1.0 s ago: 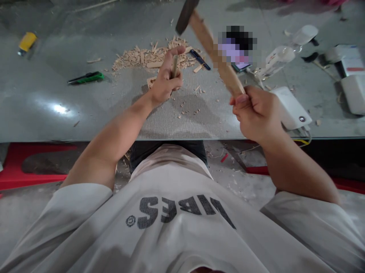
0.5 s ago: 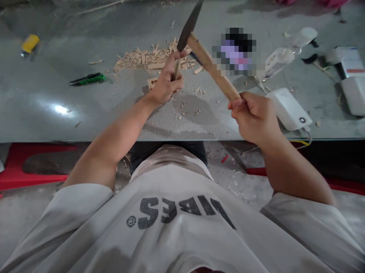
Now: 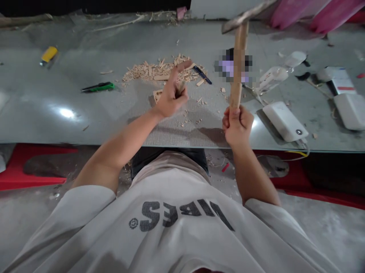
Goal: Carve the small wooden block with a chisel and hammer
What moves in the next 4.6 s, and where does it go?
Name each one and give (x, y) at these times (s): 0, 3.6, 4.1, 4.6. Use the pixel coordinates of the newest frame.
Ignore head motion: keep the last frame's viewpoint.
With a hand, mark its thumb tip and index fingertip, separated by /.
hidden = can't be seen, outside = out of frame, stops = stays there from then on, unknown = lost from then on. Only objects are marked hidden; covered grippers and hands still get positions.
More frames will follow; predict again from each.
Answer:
wooden-handled hammer: (238, 64) (241, 80) (240, 72) (238, 62)
chisel: (180, 90) (173, 82) stops
left hand: (189, 91)/(189, 64) (182, 87)/(185, 71) (182, 90)/(188, 62) (184, 87)/(185, 73)
right hand: (236, 103)/(226, 116) (239, 119)/(227, 122) unknown

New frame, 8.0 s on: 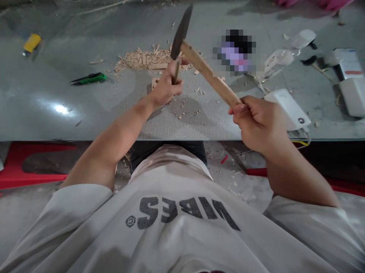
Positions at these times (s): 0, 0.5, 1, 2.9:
wooden-handled hammer: (204, 68) (205, 76) (229, 53) hidden
left hand: (191, 85)/(189, 67) (205, 79)/(209, 60) (186, 90)/(186, 68) (179, 87)/(189, 65)
right hand: (231, 104)/(230, 119) (228, 107)/(230, 121) (242, 105)/(230, 118) unknown

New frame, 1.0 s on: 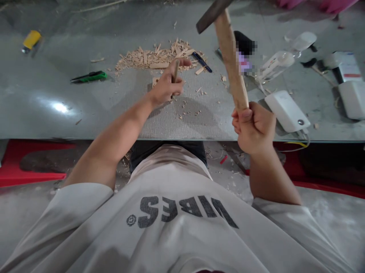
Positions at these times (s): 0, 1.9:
left hand: (186, 90)/(186, 68) (179, 87)/(190, 66)

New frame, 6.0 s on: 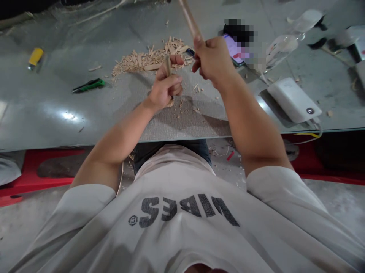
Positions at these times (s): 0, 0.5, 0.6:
left hand: (182, 72)/(179, 68) (187, 79)/(186, 69) (188, 83)/(188, 70)

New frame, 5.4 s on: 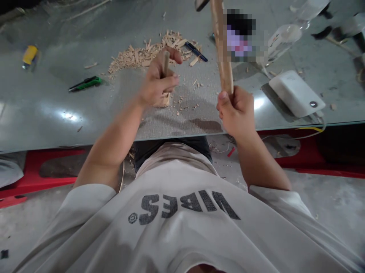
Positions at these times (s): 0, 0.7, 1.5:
wooden-handled hammer: hidden (229, 39) (200, 43)
chisel: (165, 69) (157, 73) (141, 56)
small wooden block: (164, 99) (158, 97) (160, 90)
left hand: (180, 84)/(177, 67) (172, 87)/(171, 61) (157, 49)/(158, 53)

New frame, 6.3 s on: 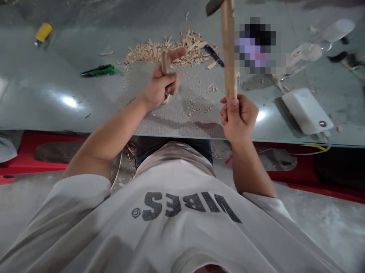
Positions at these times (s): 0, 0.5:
wooden-handled hammer: (229, 47) (203, 61)
left hand: (177, 62)/(185, 50) (183, 71)/(188, 49)
right hand: (235, 94)/(219, 103) (239, 97)/(236, 113)

